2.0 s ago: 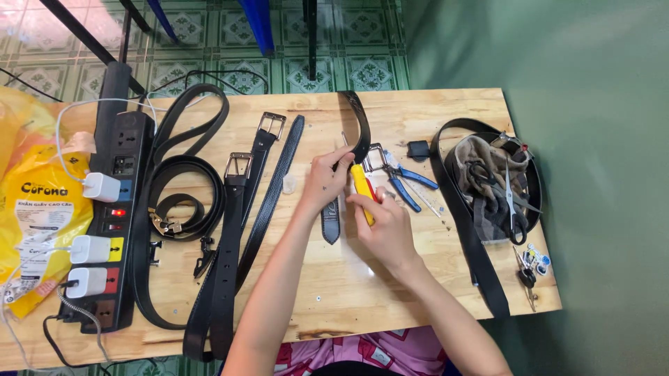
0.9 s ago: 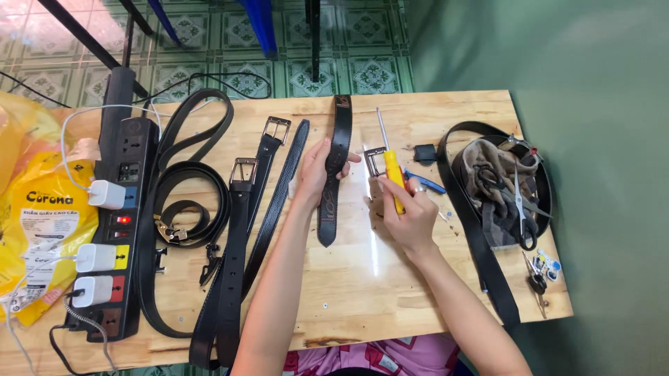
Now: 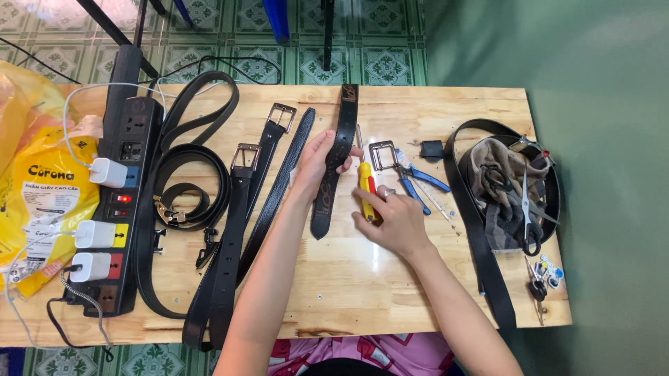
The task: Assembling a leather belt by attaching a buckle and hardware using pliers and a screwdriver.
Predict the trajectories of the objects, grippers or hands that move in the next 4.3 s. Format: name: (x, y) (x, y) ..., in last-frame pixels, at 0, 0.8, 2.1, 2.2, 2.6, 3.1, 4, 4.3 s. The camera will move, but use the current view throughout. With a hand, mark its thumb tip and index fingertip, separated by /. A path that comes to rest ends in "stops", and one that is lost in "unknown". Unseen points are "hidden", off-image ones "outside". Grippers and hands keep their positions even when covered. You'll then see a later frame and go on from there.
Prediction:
black leather belt strap without buckle: (339, 150) (345, 155) (354, 169) (352, 166) (368, 171) (370, 174) stops
blue-handled cutting pliers: (414, 179) (413, 177) (385, 211) (385, 214) (385, 213) (387, 220) (389, 225) (389, 225)
left hand: (334, 132)/(344, 139) (358, 152)/(338, 138) (356, 189)/(354, 173) (356, 187)/(354, 170) (349, 186)/(363, 185) (349, 195)/(355, 207) (352, 198)/(353, 215) (351, 200)/(353, 216)
right hand: (352, 215)/(358, 191) (410, 196)/(422, 163) (367, 216)/(359, 226) (371, 218)/(360, 220) (392, 207)/(361, 214) (391, 211)/(370, 227) (388, 216)/(369, 232) (386, 217)/(373, 237)

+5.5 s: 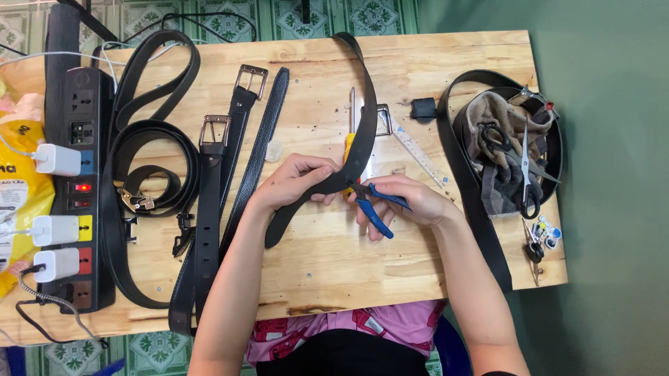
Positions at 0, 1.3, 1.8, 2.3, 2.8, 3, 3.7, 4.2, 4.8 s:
black leather belt strap without buckle: (363, 144) (363, 145) (361, 144) (347, 145) (339, 143) (337, 143) (338, 144) (327, 138) (349, 139)
blue-handled cutting pliers: (374, 201) (372, 196) (372, 196) (370, 198) (365, 197) (363, 196) (367, 196) (379, 186) (366, 192)
left hand: (334, 168)/(342, 182) (332, 162)/(345, 174) (333, 165)/(342, 171) (341, 179)/(345, 167) (341, 178)/(336, 169) (342, 179)/(338, 170) (343, 178)/(338, 170) (332, 166)/(329, 157) (333, 167)/(344, 162)
right hand: (378, 188)/(355, 205) (374, 181)/(356, 199) (375, 182)/(351, 197) (376, 183)/(349, 192) (373, 183)/(341, 190) (372, 182)/(341, 190) (372, 181)/(344, 191) (390, 174)/(358, 173) (375, 181)/(343, 183)

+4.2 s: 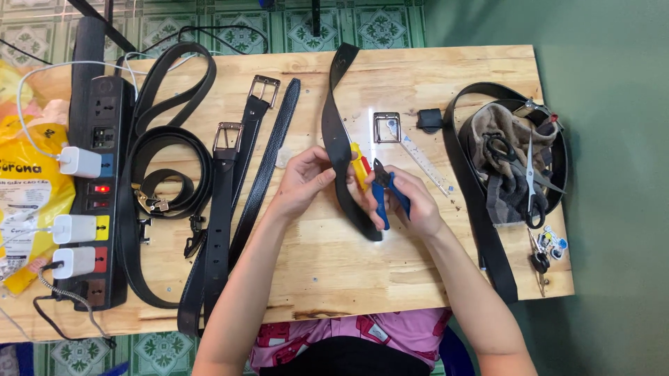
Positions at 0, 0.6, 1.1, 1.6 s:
black leather belt strap without buckle: (337, 144) (357, 146) stops
blue-handled cutting pliers: (386, 191) (372, 197) stops
left hand: (341, 171)/(337, 163) (341, 172)/(352, 168) (337, 174)/(348, 169) (340, 174)/(334, 190)
right hand: (396, 180)/(365, 178) (382, 186)/(351, 188) (380, 187)/(350, 191) (374, 184)/(348, 192)

